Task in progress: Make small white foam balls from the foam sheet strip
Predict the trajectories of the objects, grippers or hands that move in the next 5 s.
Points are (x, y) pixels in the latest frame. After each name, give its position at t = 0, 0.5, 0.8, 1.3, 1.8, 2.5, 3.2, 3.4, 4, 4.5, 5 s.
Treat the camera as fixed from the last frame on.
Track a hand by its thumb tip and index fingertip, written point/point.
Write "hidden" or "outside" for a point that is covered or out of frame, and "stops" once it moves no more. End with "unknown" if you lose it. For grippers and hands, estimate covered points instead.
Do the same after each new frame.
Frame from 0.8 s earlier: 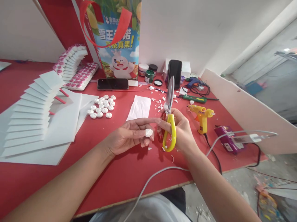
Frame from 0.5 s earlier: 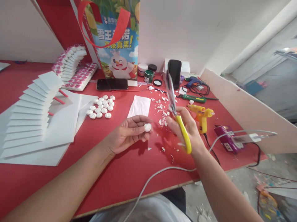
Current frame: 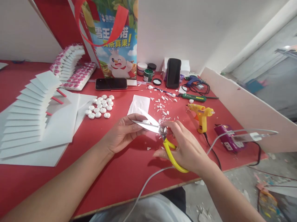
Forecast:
scissors with yellow and red handles: (162, 130) (162, 132) (162, 133) (166, 135) (166, 133) (164, 133) (163, 134) (163, 134) (167, 135) (178, 119) (176, 116)
left hand: (144, 125)/(144, 118) (146, 125)/(145, 119) (145, 126)/(144, 120) (149, 127)/(148, 122) (148, 124)/(147, 117) (148, 124)/(144, 116) (147, 125)/(144, 117) (146, 123)/(142, 117) (146, 124)/(145, 118) (146, 125)/(146, 117) (150, 123)/(146, 115)
right hand: (152, 151)/(162, 127) (150, 152)/(160, 130) (151, 150)/(160, 131) (158, 146)/(164, 132) (153, 153)/(164, 128) (152, 150)/(161, 129) (152, 149)/(161, 130) (151, 147)/(160, 130) (158, 143)/(166, 133) (176, 124)/(179, 120) (148, 124)/(149, 120)

